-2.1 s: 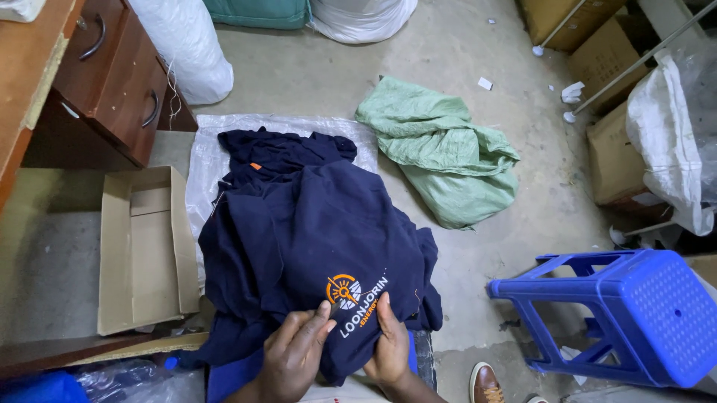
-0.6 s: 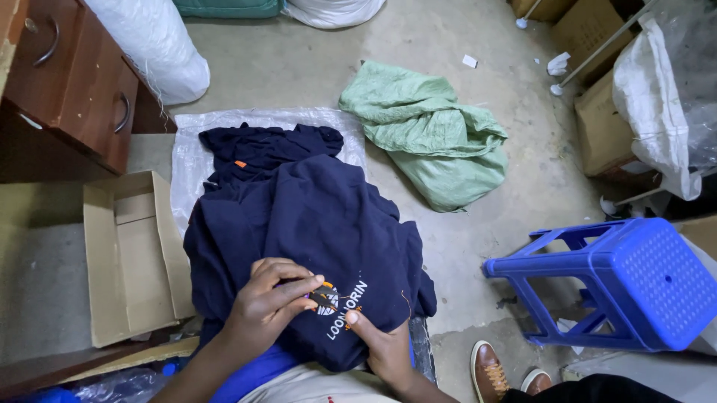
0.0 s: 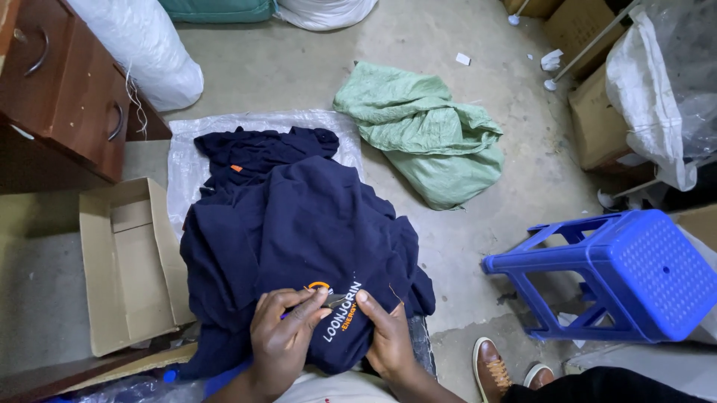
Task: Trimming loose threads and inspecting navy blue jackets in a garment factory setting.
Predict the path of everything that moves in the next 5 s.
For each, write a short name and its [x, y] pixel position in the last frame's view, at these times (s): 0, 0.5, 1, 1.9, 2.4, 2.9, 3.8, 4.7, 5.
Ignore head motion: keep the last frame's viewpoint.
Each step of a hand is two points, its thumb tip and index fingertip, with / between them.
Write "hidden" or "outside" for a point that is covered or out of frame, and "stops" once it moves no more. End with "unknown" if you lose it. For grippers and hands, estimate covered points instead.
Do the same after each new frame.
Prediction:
purple thread snips: [317, 303] [312, 297] [327, 387] [237, 305] [288, 297] [295, 300] stops
left hand: [329, 313]/[324, 292] [320, 304]/[315, 279] [340, 400]/[349, 402] [270, 297]/[238, 263] [310, 302]/[306, 272] [298, 309]/[297, 278] [293, 307]/[300, 287] [299, 311]/[300, 282] [298, 310]/[301, 282]
right hand: [362, 296]/[355, 277] [350, 316]/[349, 281] [355, 326]/[344, 305] [364, 317]/[340, 292] [342, 304]/[334, 301] [363, 323]/[349, 294] [363, 327]/[350, 305] [360, 331]/[349, 304] [355, 332]/[356, 339]

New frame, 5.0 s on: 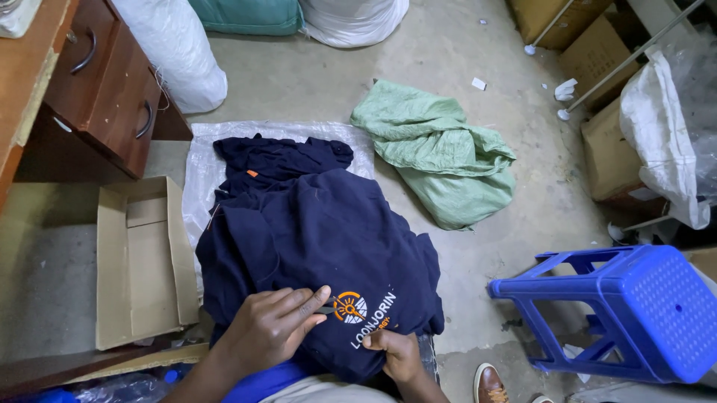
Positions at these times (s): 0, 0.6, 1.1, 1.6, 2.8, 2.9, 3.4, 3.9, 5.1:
purple thread snips: [319, 310] [327, 303] [325, 306] [326, 315] [327, 319] [327, 319] [328, 318] stops
left hand: [319, 316]/[325, 289] [321, 310]/[330, 291] [320, 310]/[327, 289] [326, 324]/[329, 295] [331, 328]/[332, 301] [331, 328]/[331, 300] [331, 327]/[333, 300] [331, 320]/[334, 299] [335, 326]/[335, 300]
right hand: [368, 343]/[369, 350] [374, 341]/[374, 341] [372, 343]/[375, 353] [366, 331]/[363, 302] [369, 336]/[361, 315] stops

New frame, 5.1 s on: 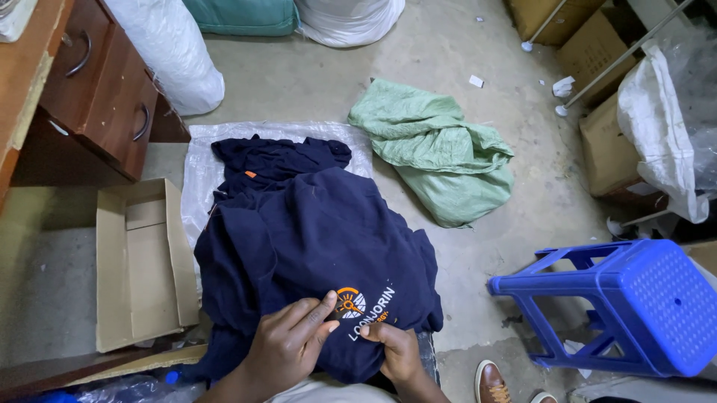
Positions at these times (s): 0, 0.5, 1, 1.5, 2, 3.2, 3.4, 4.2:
left hand: [333, 323]/[332, 297] [331, 321]/[331, 295] [328, 317]/[333, 298] [329, 321]/[332, 298] [332, 319]/[332, 295] [320, 318]/[336, 293] stops

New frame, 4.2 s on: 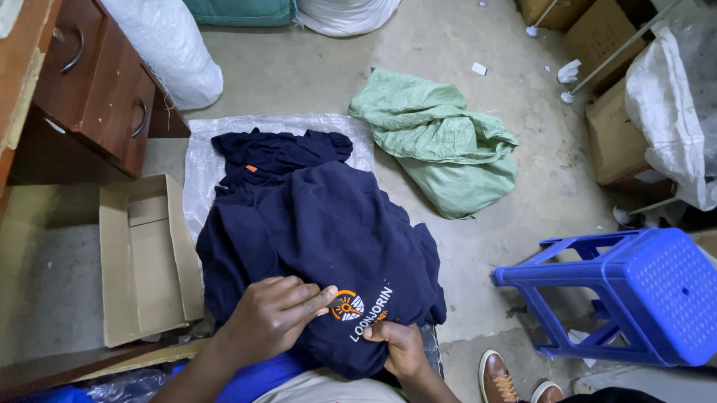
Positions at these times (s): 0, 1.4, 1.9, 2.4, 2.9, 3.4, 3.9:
navy jacket with embroidered logo: [333, 256] hidden hidden [397, 288] [330, 263] stops
purple thread snips: [328, 305] [334, 289] [221, 234] [103, 273] hidden hidden hidden
lighter with purple top: hidden outside outside [60, 260] [251, 335] [289, 319] [295, 313]
left hand: [320, 310]/[334, 291] [331, 296]/[340, 275] [224, 241]/[221, 229] [78, 256]/[78, 258] [257, 332]/[269, 311] [309, 283]/[318, 315] [315, 280]/[321, 308]

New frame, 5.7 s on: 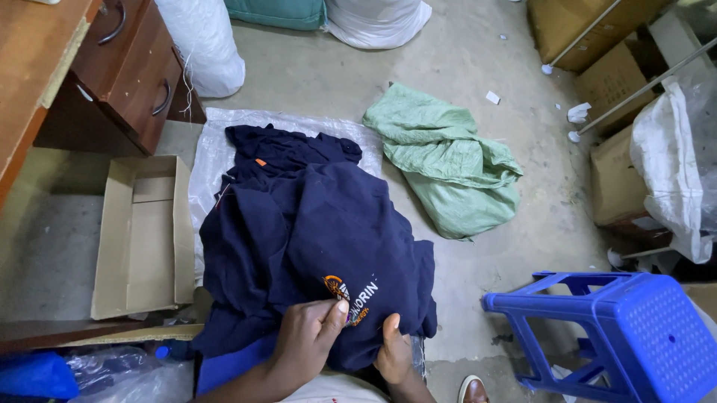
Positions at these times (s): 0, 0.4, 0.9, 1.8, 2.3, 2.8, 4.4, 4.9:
lighter with purple top: [341, 305] [338, 302] [335, 306] hidden hidden hidden outside outside
left hand: [344, 307]/[344, 327] [340, 304]/[335, 330] [335, 298]/[321, 329] [332, 303]/[324, 327] [331, 309]/[330, 329] [335, 306]/[328, 331] outside [314, 246]/[308, 248]
right hand: [398, 318]/[378, 292] [391, 320]/[370, 295] [362, 338]/[360, 305] [392, 312]/[380, 285] [393, 312]/[378, 285] [392, 314]/[375, 290] [396, 294]/[380, 290] [364, 291]/[361, 284]

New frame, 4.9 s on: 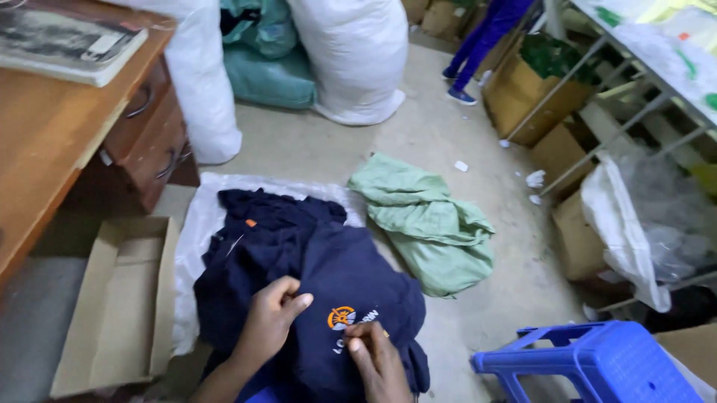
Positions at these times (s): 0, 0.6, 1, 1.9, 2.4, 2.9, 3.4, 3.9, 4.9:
navy jacket with embroidered logo: [330, 302] [337, 298] [333, 307] [323, 327] [323, 325] [318, 318] [313, 300] [317, 311] [326, 303]
large black-handled scissors: outside outside outside outside outside outside outside outside [299, 293]
left hand: [307, 301]/[300, 303] [332, 315]/[337, 305] [360, 324]/[348, 318] [297, 300]/[297, 295] [319, 294]/[320, 285] [289, 314]/[297, 288] [175, 280]/[195, 271] [59, 247]/[52, 226] [248, 308]/[262, 327]
right hand: [353, 344]/[350, 338] [398, 309]/[390, 293] [396, 364]/[390, 347] [369, 350]/[372, 332] [335, 288]/[384, 267] [334, 298]/[349, 281] [336, 287]/[333, 295] [337, 289]/[326, 291] [410, 297]/[400, 278]

